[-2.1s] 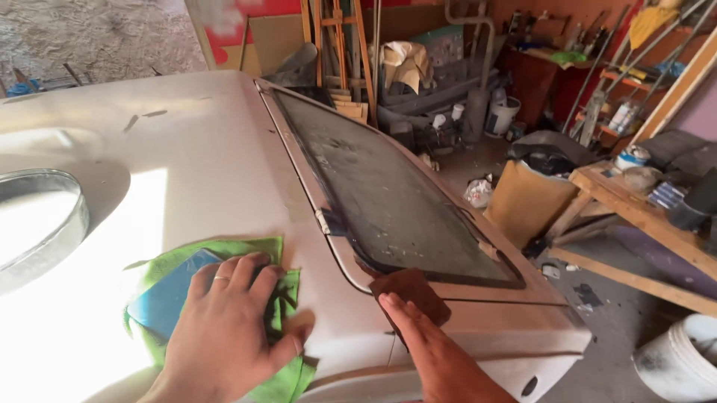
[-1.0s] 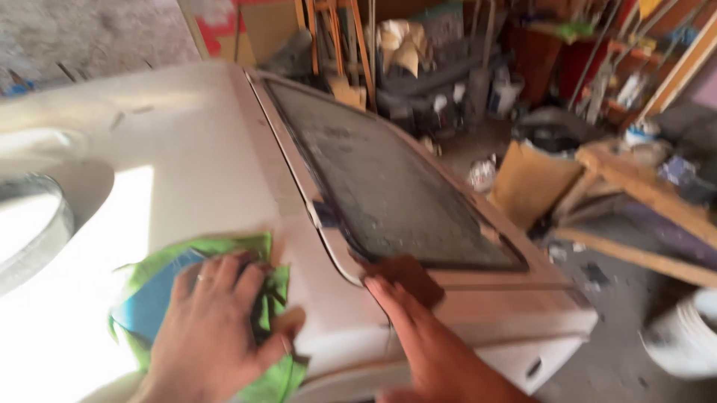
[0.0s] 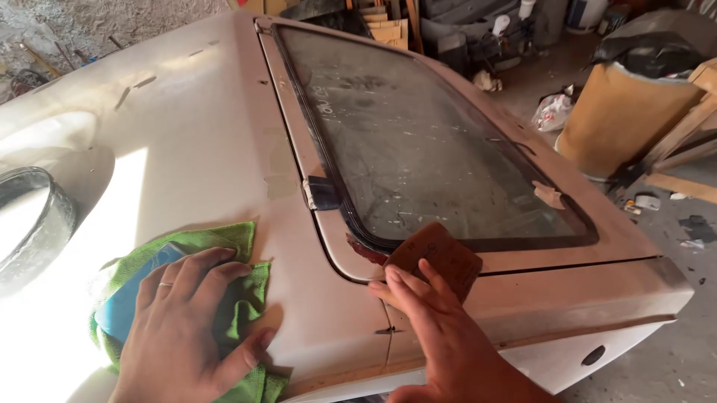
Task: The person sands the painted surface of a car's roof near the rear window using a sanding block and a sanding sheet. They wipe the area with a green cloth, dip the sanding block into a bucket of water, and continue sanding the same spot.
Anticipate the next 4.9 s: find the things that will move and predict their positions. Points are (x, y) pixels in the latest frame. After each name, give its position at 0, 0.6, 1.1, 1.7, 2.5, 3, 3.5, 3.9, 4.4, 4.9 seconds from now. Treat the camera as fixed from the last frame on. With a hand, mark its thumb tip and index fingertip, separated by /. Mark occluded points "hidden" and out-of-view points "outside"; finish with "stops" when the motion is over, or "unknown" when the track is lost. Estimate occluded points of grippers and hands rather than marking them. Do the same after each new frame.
brown sanding sheet: (436, 264) (436, 259) (383, 274) (358, 291) (349, 299) (352, 299) (353, 301) (348, 281) (361, 271) (378, 262)
left hand: (267, 334)/(238, 264) (269, 328)/(242, 263) (253, 332)/(225, 263) (228, 342)/(207, 265) (224, 347)/(203, 266) (220, 347)/(201, 268) (222, 345)/(205, 266) (224, 339)/(207, 263) (233, 332)/(212, 260) (245, 335)/(220, 266)
right hand: (395, 393)/(396, 273) (407, 383)/(393, 277) (357, 401)/(367, 285) (314, 390)/(343, 290) (304, 395)/(338, 296) (307, 395)/(339, 299) (307, 399)/(340, 299) (301, 397)/(336, 293) outside/(345, 288) outside/(354, 283)

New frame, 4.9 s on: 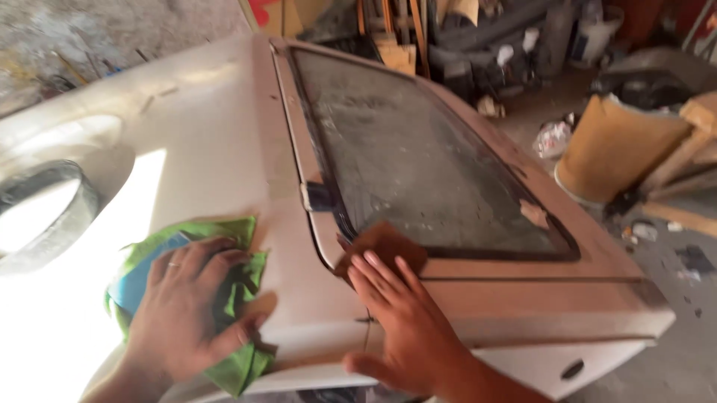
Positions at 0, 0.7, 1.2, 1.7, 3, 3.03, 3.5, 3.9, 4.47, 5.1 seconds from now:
brown sanding sheet: (382, 254) (443, 230) (444, 223) (431, 252) hidden hidden hidden hidden hidden (420, 306)
green cloth: (194, 300) (194, 300) (194, 300) (194, 300) (194, 300) (194, 300) (194, 300) (194, 300) (194, 300) (274, 334)
blue sanding block: (154, 279) (154, 279) (154, 279) (154, 279) (154, 279) (154, 279) (154, 279) (154, 279) (154, 279) (255, 318)
left hand: (262, 319)/(238, 257) (274, 315)/(247, 253) (281, 311)/(250, 252) (258, 331)/(234, 269) (200, 375)/(194, 302) (201, 375)/(195, 302) (208, 371)/(197, 297) (216, 365)/(205, 296) (225, 355)/(212, 288) outside/(353, 330)
right hand: (350, 381)/(360, 275) (436, 319)/(428, 245) (397, 311)/(381, 259) (372, 359)/(366, 272) (347, 323)/(345, 321) (346, 322)/(344, 321) (340, 314)/(344, 319) (349, 307)/(350, 309) (353, 310)/(359, 317) (464, 370)/(456, 378)

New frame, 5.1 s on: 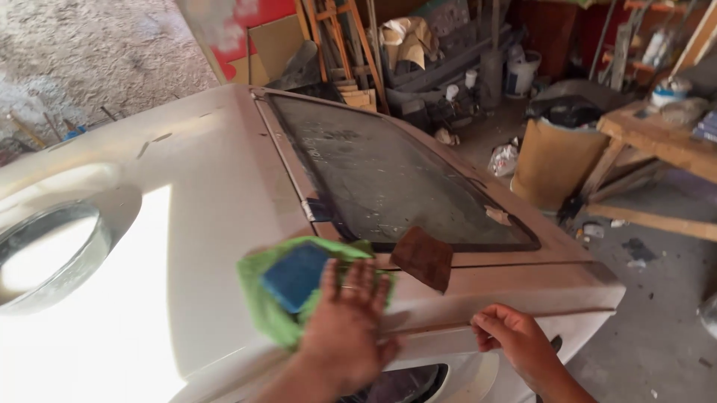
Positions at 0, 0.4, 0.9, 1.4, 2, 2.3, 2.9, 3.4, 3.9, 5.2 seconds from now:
green cloth: (314, 291) (341, 290) (266, 310) (322, 286) (312, 288) (318, 274) (315, 268) (310, 271) (315, 287) (321, 282)
blue sanding block: (297, 275) (322, 266) (225, 310) (306, 268) (280, 265) (287, 250) (281, 245) (279, 253) (283, 267) (297, 272)
left hand: (403, 336)/(392, 269) (400, 309)/(412, 269) (361, 316)/(361, 261) (396, 331)/(383, 260) (378, 290)/(376, 275) (374, 259)/(392, 260) (378, 264)/(381, 259) (376, 277)/(379, 270) (380, 284)/(383, 268) (395, 335)/(410, 317)
right hand: (484, 315)/(477, 325) (519, 322)/(511, 327) (516, 317)/(510, 320) (410, 297)/(408, 282) (398, 272)/(402, 268) (401, 277)/(402, 266) (393, 293)/(394, 266) (392, 311)/(394, 274) (386, 319)/(395, 275) (392, 363)/(401, 321)

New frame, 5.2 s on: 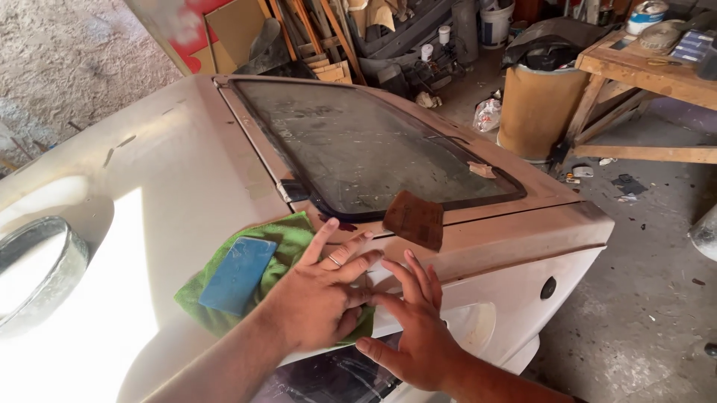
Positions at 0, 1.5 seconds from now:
left hand: (358, 317)/(374, 296) (343, 294)/(368, 283)
right hand: (358, 346)/(369, 300) (359, 324)/(362, 289)

